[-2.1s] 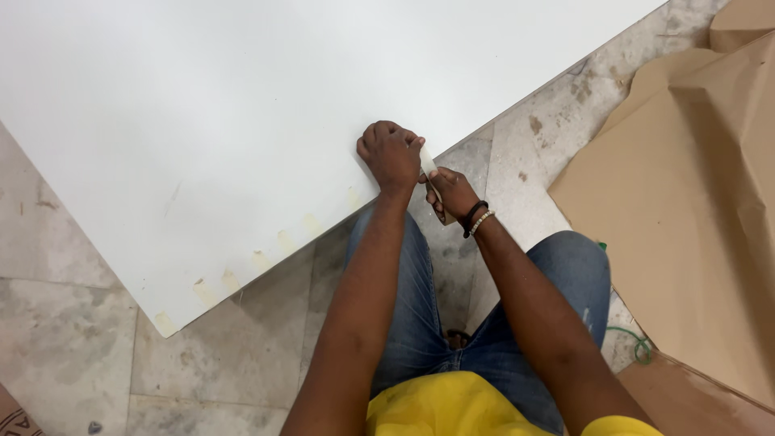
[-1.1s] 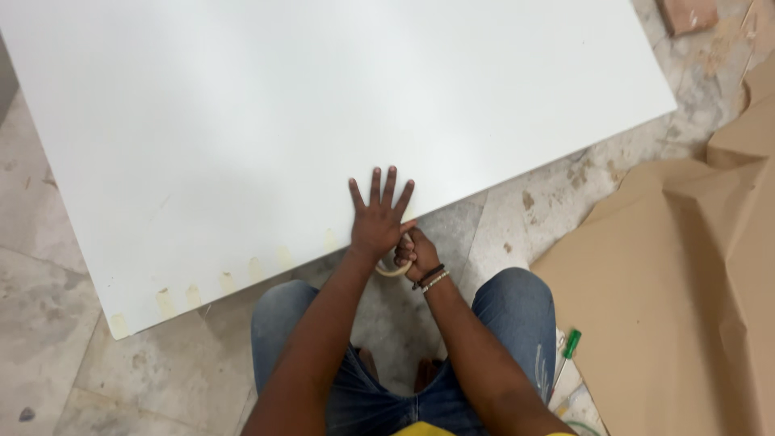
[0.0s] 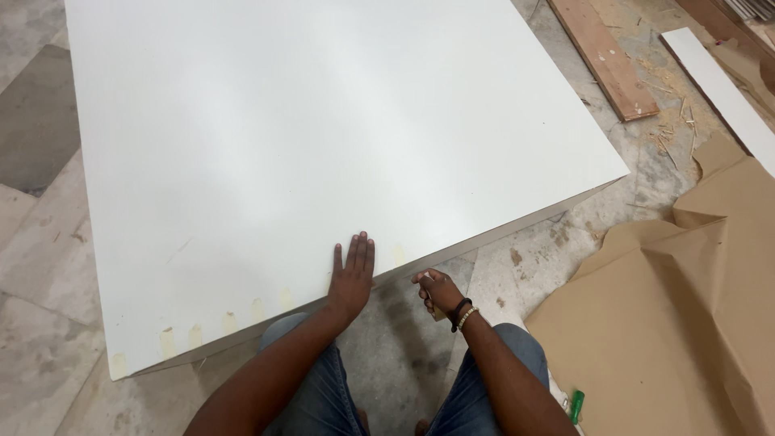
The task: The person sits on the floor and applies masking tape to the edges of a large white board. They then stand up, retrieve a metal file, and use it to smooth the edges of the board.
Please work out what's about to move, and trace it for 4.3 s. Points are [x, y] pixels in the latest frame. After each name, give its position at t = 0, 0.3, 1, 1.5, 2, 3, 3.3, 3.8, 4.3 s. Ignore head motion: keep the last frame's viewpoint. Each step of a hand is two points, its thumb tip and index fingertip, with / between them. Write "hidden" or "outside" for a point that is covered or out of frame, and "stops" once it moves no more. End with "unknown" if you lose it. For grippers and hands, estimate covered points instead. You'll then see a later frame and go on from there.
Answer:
roll of cream masking tape: [434, 299] [421, 304] [428, 298] [429, 292] [428, 287] [420, 301] [420, 308] [434, 282] [439, 288]
left hand: [376, 281]/[369, 240] [391, 254]/[363, 209] [425, 280]/[419, 278] [423, 247]/[414, 247] [431, 262]/[416, 228] [438, 254]/[412, 213] [441, 216]/[411, 185] [440, 280]/[432, 250] [436, 258]/[431, 258]
right hand: [417, 273]/[414, 283] [404, 297]/[400, 286] [426, 289]/[429, 265] [428, 264]/[419, 270] [426, 260]/[416, 272] [407, 282]/[405, 294] [411, 290]/[406, 297] [423, 291]/[448, 252] [437, 271]/[429, 261]

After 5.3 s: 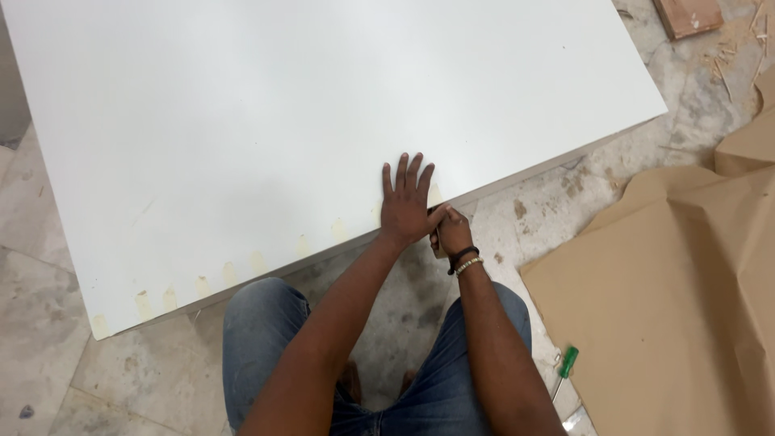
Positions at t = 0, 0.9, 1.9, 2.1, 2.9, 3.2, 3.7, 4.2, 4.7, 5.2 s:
roll of cream masking tape: [437, 237] [448, 240] [459, 230] [456, 227] [458, 230] [479, 236] [489, 227] [486, 224] [483, 222] [500, 212]
left hand: [448, 206]/[427, 163] [437, 207]/[432, 165] [460, 182]/[449, 182] [458, 175]/[422, 145] [467, 198]/[448, 146] [464, 200]/[446, 147] [462, 202]/[446, 146] [458, 198]/[440, 145] [459, 181]/[450, 143] [480, 183]/[439, 156]
right hand: [441, 208]/[428, 217] [440, 226]/[445, 207] [466, 202]/[453, 211] [462, 199]/[449, 210] [472, 201]/[466, 208] [478, 206]/[467, 215] [478, 193]/[472, 212] [466, 228]/[470, 233] [460, 219]/[463, 230] [487, 216]/[477, 197]

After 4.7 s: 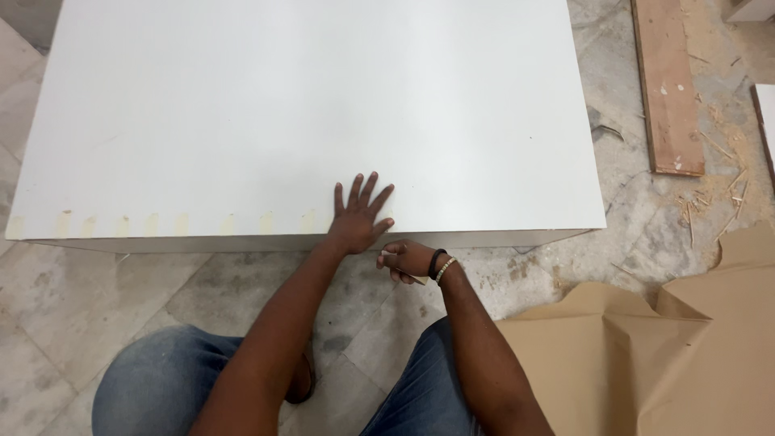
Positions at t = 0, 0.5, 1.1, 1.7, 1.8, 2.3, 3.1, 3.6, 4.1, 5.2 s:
roll of cream masking tape: [403, 266] [423, 263] [419, 268] [419, 263] [419, 262] [419, 264] [433, 263] [439, 274] [445, 260] [440, 264]
left hand: [396, 220]/[393, 182] [409, 228]/[382, 190] [422, 247]/[410, 245] [433, 218]/[421, 216] [434, 217]/[421, 214] [431, 238]/[421, 185] [429, 238]/[426, 192] [426, 238]/[426, 210] [455, 244]/[448, 241] [459, 239]/[453, 190]
right hand: [382, 255]/[383, 267] [407, 261]/[410, 243] [411, 267]/[411, 231] [424, 236]/[411, 239] [425, 235]/[412, 239] [426, 234]/[413, 248] [421, 247]/[426, 244] [427, 269]/[444, 245] [440, 260]/[455, 235] [451, 238]/[438, 245]

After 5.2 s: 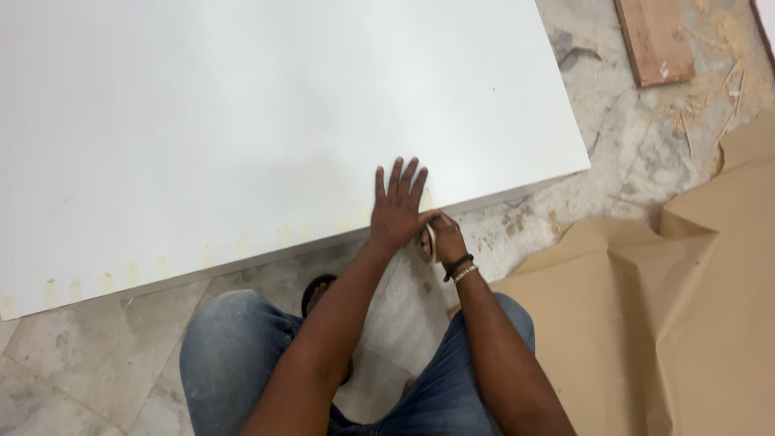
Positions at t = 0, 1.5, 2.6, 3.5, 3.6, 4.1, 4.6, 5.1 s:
roll of cream masking tape: [429, 242] [461, 242] [446, 235] [435, 238] [435, 240] [477, 246] [497, 242] [519, 234]
left hand: [441, 216]/[423, 167] [454, 227]/[439, 205] [453, 186]/[419, 151] [459, 208]/[460, 164] [458, 208]/[459, 164] [451, 202]/[462, 158] [461, 208]/[462, 155] [469, 198]/[462, 151]
right hand: [434, 214]/[423, 224] [453, 246]/[464, 207] [451, 210]/[438, 219] [450, 210]/[446, 216] [450, 210]/[443, 215] [486, 220]/[473, 220] [488, 214]/[480, 225] [503, 225]/[499, 232]

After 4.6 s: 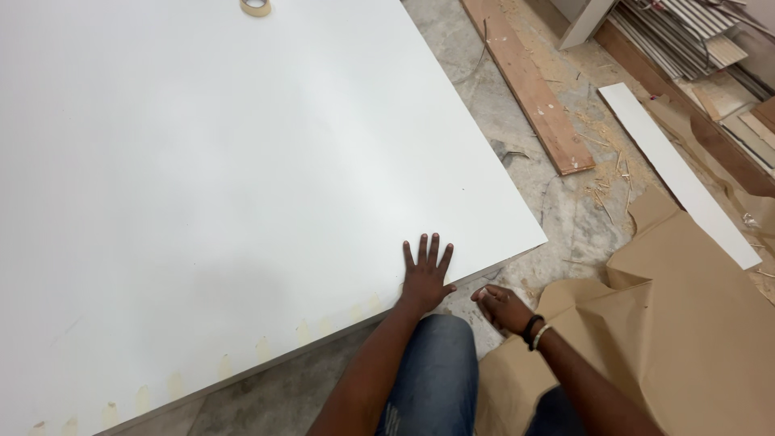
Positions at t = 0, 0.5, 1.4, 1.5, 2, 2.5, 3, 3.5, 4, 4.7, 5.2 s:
roll of cream masking tape: [493, 314] [510, 304] [493, 296] [493, 296] [480, 305] [479, 299] [475, 302] [468, 321] [493, 293] stops
left hand: [456, 288]/[450, 244] [462, 279]/[450, 241] [499, 296]/[477, 277] [501, 295]/[482, 277] [473, 262]/[465, 262] [474, 254]/[452, 235] [481, 275]/[466, 242] [481, 275]/[472, 242] [494, 281]/[477, 253] [497, 248]/[485, 248] [500, 268]/[489, 229]
right hand: [480, 291]/[474, 301] [495, 298]/[492, 305] [490, 306]/[491, 272] [491, 306]/[490, 272] [471, 284]/[470, 294] [472, 274]/[463, 286] [474, 276]/[464, 287] [463, 292]/[457, 302] [483, 308]/[486, 268] [491, 269]/[478, 278] [492, 272]/[481, 285]

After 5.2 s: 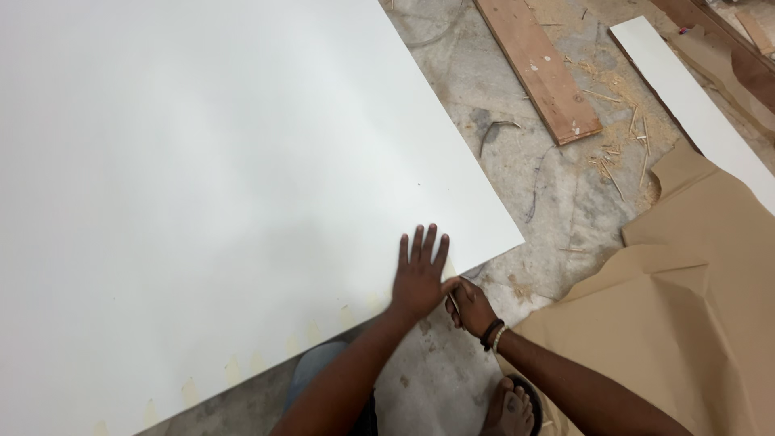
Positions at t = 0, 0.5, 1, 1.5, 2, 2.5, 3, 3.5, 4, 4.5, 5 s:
roll of cream masking tape: [455, 308] [457, 313] [487, 306] [495, 305] [485, 293] [472, 299] [504, 298] [515, 293] [508, 279] [493, 285] [521, 304]
left hand: [461, 280]/[444, 234] [460, 280]/[450, 236] [457, 244]/[416, 201] [485, 260]/[475, 257] [490, 254]/[472, 220] [489, 265]/[481, 228] [505, 251]/[470, 199] [512, 247]/[501, 245] [513, 234]/[494, 213] [514, 249]/[510, 221] [502, 262]/[505, 221]
right hand: [455, 282]/[444, 296] [460, 284]/[451, 292] [475, 309]/[483, 273] [491, 278]/[483, 280] [485, 263]/[473, 275] [484, 273]/[475, 275] [492, 299]/[501, 271] [511, 267]/[501, 269] [507, 253]/[501, 266] [506, 256]/[503, 263] [523, 275]/[509, 274]

